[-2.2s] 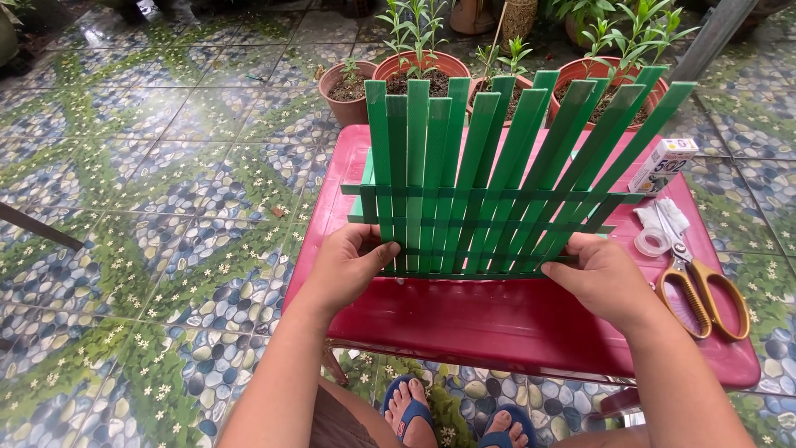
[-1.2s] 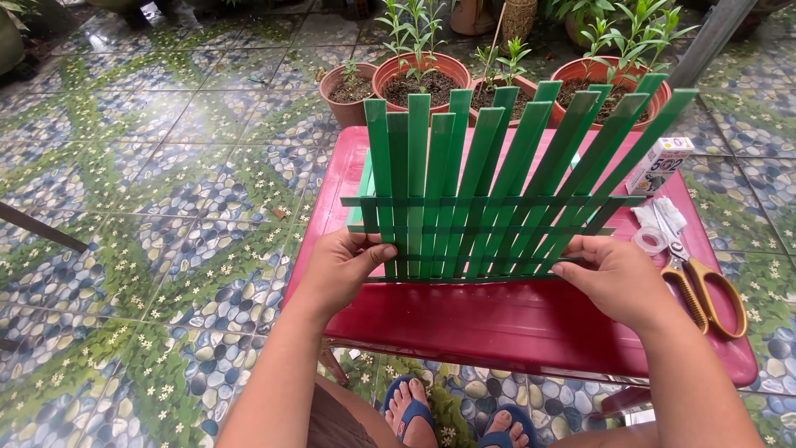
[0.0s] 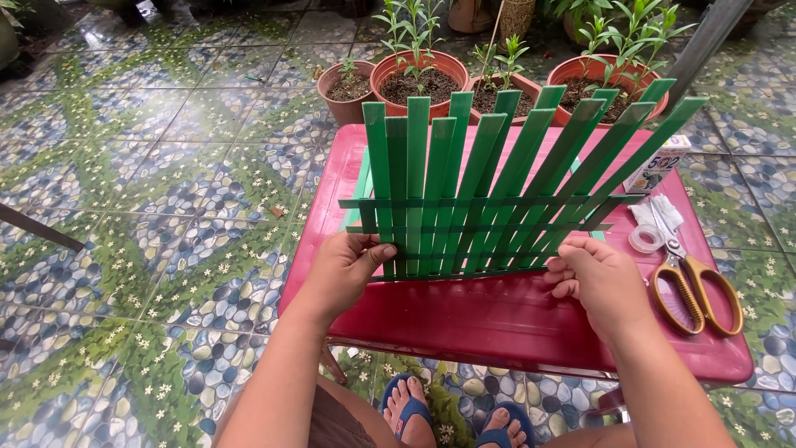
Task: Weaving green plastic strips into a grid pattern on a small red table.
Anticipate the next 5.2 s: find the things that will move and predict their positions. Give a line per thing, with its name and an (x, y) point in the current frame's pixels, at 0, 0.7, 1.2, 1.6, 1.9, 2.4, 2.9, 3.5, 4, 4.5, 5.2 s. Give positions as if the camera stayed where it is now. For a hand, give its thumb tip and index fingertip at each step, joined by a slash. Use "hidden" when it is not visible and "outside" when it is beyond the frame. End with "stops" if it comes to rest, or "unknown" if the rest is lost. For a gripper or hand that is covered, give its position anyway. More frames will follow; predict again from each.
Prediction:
woven green plastic strip panel: (485, 193) (486, 187) (479, 187) (483, 190) (485, 191) (486, 191) (487, 193) (487, 196) (485, 207) (495, 214) (502, 222)
left hand: (392, 249)/(394, 257) (381, 245)/(386, 244) (391, 246)/(383, 245) (391, 248)/(381, 245) (392, 249)/(382, 247) (393, 249)/(388, 244) (346, 244)/(379, 241) (367, 249)/(385, 250) (394, 259)/(391, 257) (369, 259)/(356, 218) (464, 205)/(430, 92)
right hand: (564, 249)/(556, 252) (570, 241)/(555, 242) (559, 242)/(557, 240) (555, 247)/(555, 248) (555, 246)/(554, 251) (558, 245)/(560, 240) (611, 235)/(572, 222) (622, 230)/(569, 218) (556, 258)/(549, 234) (550, 269)/(550, 247) (547, 271)/(543, 252)

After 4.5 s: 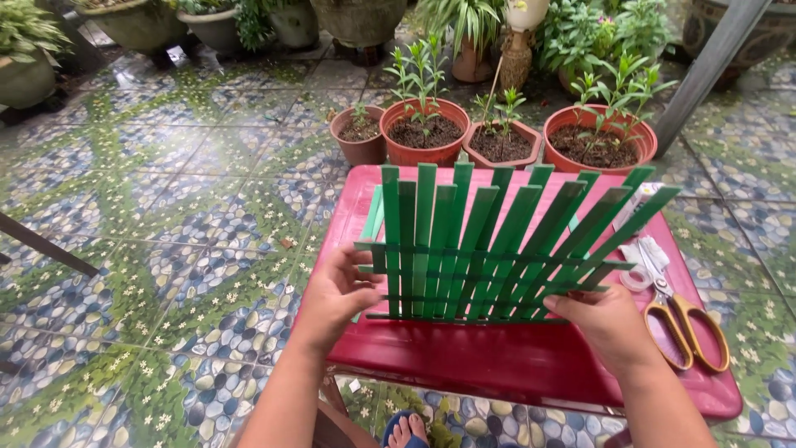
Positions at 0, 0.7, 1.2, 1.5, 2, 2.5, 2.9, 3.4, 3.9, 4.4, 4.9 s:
woven green plastic strip panel: (495, 251) (501, 258) (496, 256) (492, 258) (485, 261) (479, 255) (476, 246) (482, 249) (522, 211) (514, 210) (513, 210)
left hand: (381, 290)/(369, 252) (467, 243)/(439, 149) (501, 247)/(473, 114) (523, 239)/(464, 167) (622, 273)/(593, 104) (689, 309)/(641, 199) (342, 249)/(347, 240) (382, 300)/(383, 287) (422, 250)/(420, 250) (418, 251)/(412, 255) (418, 251)/(413, 256)
right hand: (548, 304)/(547, 283) (544, 305)/(540, 287) (543, 306)/(538, 289) (539, 306)/(536, 286) (536, 308)/(535, 296) (539, 306)/(539, 295) (535, 304)/(534, 284) (541, 308)/(539, 285) (567, 271)/(571, 258) (560, 270)/(565, 263) (560, 270)/(563, 261)

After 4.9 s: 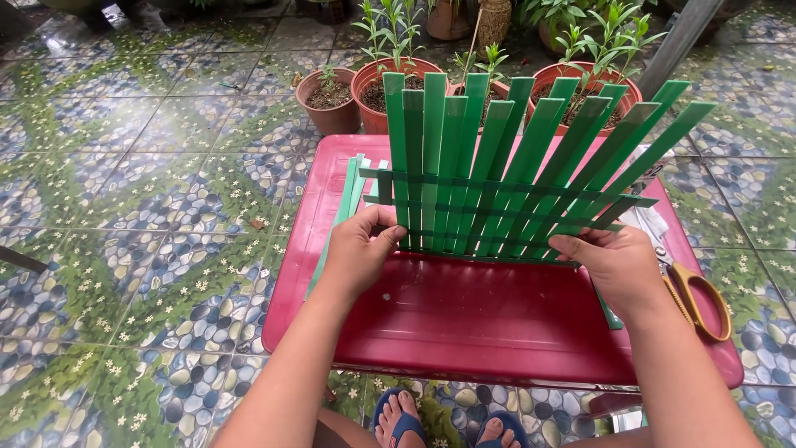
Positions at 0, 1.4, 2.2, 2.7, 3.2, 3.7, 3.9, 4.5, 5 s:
left hand: (402, 230)/(396, 236) (401, 237)/(401, 235) (396, 242)/(401, 245) (395, 246)/(400, 246) (392, 248)/(401, 246) (393, 248)/(400, 246) (393, 248)/(399, 248) (378, 216)/(380, 187) (385, 189)/(387, 193)
right hand: (556, 243)/(560, 233) (553, 246)/(552, 247) (551, 258)/(552, 253) (552, 261)/(546, 250) (564, 264)/(559, 261) (563, 263)/(560, 258) (562, 263)/(559, 259) (562, 263)/(547, 251) (558, 261)/(553, 259)

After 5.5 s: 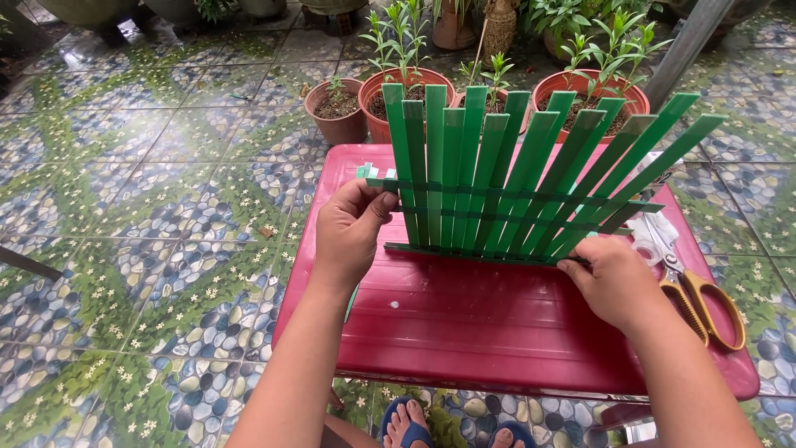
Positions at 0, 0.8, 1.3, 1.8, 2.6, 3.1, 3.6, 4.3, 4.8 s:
woven green plastic strip panel: (507, 187) (505, 181) (502, 175) stops
left hand: (392, 196)/(389, 200) (392, 196)/(391, 199) (392, 199)/(389, 202) (390, 208)/(387, 211) (393, 218)/(391, 222) (396, 224)/(396, 224) stops
right hand: (564, 263)/(562, 269) (592, 240)/(586, 229) (607, 216)/(601, 214) (600, 222)/(593, 222) (588, 232)/(587, 237) (586, 237)/(587, 240) (584, 235)/(582, 239) stops

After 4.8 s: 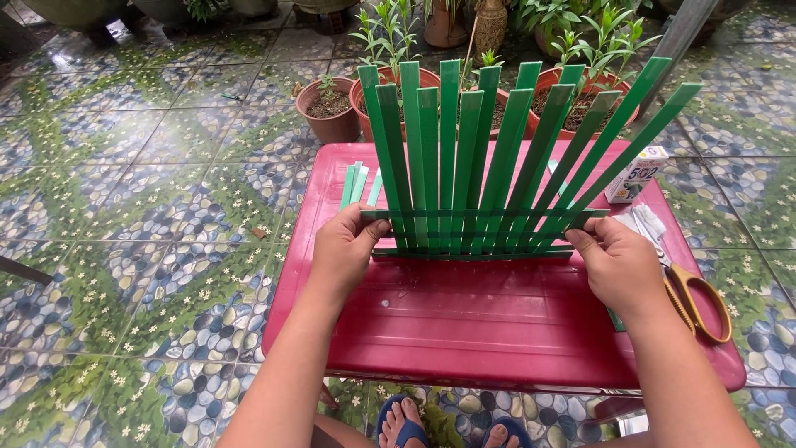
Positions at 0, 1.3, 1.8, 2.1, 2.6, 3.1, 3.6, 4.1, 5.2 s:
left hand: (385, 224)/(389, 220) (399, 228)/(400, 226) (398, 233)/(399, 228) (396, 233)/(396, 228) (399, 242)/(395, 233) (383, 282)/(390, 249) (376, 254)/(372, 235) (377, 265)/(377, 259) (375, 261)/(375, 259)
right hand: (572, 234)/(568, 236) (643, 208)/(581, 206) (634, 207)/(554, 199) (628, 208)/(560, 194) (579, 262)/(584, 269) (566, 280)/(573, 270) (566, 279)/(570, 272) (566, 277)/(569, 270) (568, 277)/(585, 289)

